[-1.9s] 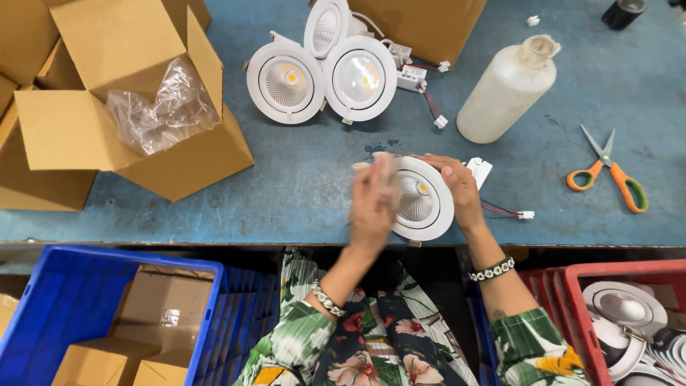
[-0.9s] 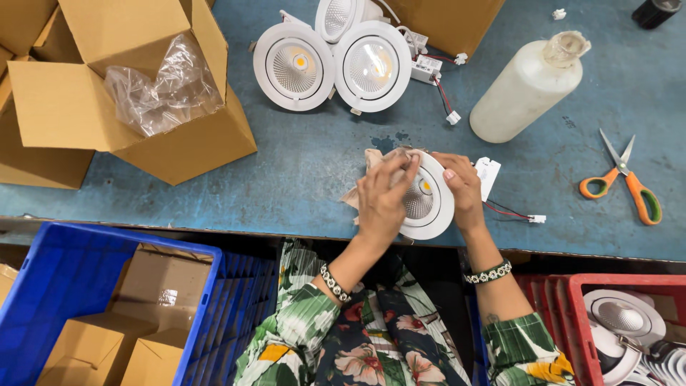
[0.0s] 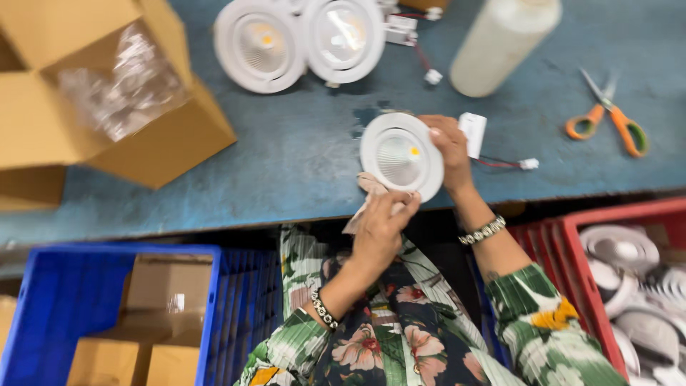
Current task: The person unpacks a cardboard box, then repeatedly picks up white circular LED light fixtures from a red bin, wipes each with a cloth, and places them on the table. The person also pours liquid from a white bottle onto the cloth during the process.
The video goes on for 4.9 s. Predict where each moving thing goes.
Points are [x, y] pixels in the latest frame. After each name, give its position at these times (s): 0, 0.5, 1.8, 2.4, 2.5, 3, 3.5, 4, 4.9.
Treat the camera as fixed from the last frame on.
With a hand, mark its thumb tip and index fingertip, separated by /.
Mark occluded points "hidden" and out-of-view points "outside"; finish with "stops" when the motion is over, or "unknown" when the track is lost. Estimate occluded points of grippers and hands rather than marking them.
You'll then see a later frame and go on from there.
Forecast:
beige wiping cloth: [370, 198] [407, 214] [358, 209] [315, 201] [319, 204] [326, 206] [291, 183] [364, 190] [359, 186]
white round LED light fixture: [401, 158] [388, 170] [397, 161] [392, 156] [381, 150] [314, 110] [315, 97] stops
left hand: [398, 226]/[417, 200] [429, 213]/[443, 189] [345, 193]/[354, 188] [299, 181]/[303, 174] [305, 182]/[309, 176] [310, 185]/[315, 178] [304, 176]/[305, 168] [359, 171]/[362, 159] [355, 164]/[360, 150]
right hand: [433, 134]/[416, 128] [441, 147]/[425, 141] [443, 142]/[430, 125] [403, 138]/[399, 118] [389, 132]/[386, 112] [323, 78]/[327, 64] [678, 225]/[646, 210] [662, 306]/[666, 314] outside

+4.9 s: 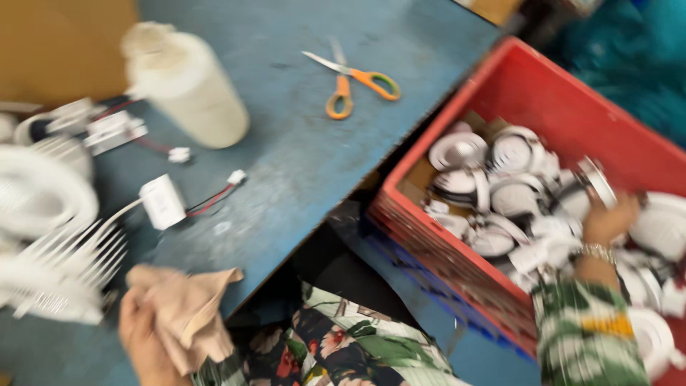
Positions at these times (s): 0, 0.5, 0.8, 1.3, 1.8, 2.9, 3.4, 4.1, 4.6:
beige wiping cloth: [188, 311] [194, 311] [185, 298] [189, 258] [95, 330] [169, 281] [187, 271] [196, 275] [178, 292]
white round LED light fixture: [59, 277] [59, 277] [59, 277] [58, 267] outside outside stops
white round LED light fixture: [584, 193] [511, 188] [447, 184] [265, 171] [184, 264] [163, 271] [171, 282] [164, 292] [159, 294]
left hand: [163, 299]/[159, 280] [158, 287]/[167, 278] [149, 268]/[147, 249] [149, 223]/[144, 220] [65, 287]/[65, 290] [157, 294]/[146, 277] [200, 285]/[184, 264] [209, 287]/[199, 267] [204, 292]/[170, 270]

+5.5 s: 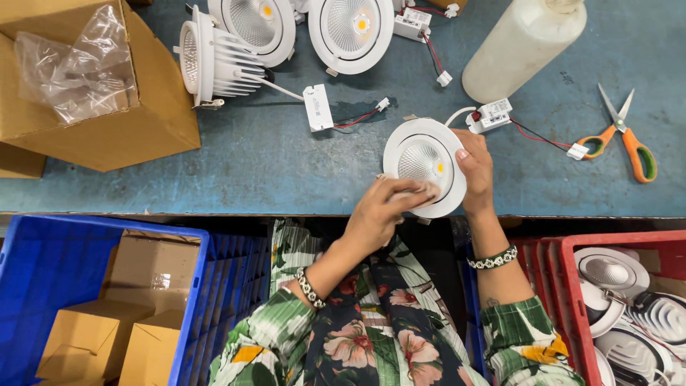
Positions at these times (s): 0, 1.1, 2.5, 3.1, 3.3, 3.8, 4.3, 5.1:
beige wiping cloth: [405, 198] [396, 150] [404, 196] [417, 168] [432, 150] [378, 191] [386, 191] [384, 195]
left hand: [390, 212]/[416, 191] [404, 161]/[421, 138] [413, 222]/[430, 202] [415, 163]/[432, 142] [449, 173]/[470, 146] [378, 217]/[402, 208] [391, 217]/[414, 204] [388, 217]/[402, 206]
right hand: [460, 153]/[441, 138] [465, 155]/[444, 141] [499, 146]/[448, 133] [477, 132]/[457, 126] [480, 131]/[459, 128] [469, 133]/[448, 131] stops

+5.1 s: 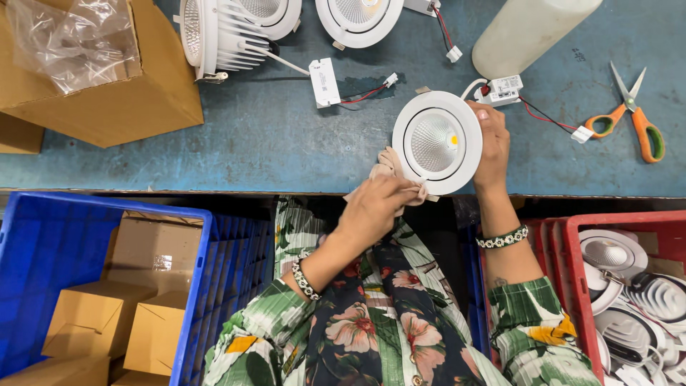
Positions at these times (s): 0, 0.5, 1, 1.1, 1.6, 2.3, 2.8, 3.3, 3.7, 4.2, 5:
beige wiping cloth: [391, 177] [340, 155] [346, 159] [347, 155] [350, 158] [343, 149] [335, 151] [331, 163] [336, 162] stops
white round LED light fixture: [436, 143] [432, 144] [436, 35] [435, 26] [425, 26] stops
left hand: [395, 199]/[410, 188] [321, 149]/[338, 134] [329, 157]/[347, 144] [329, 156]/[346, 142] [332, 155]/[350, 143] [344, 139]/[353, 136] [330, 140]/[336, 139] [323, 147]/[332, 151] [326, 151]/[338, 152] stops
right hand: [485, 111]/[461, 110] [446, 137]/[455, 103] [454, 24]/outside [452, 10]/outside [656, 227]/[644, 230] [600, 298]/[598, 302] outside outside outside outside outside

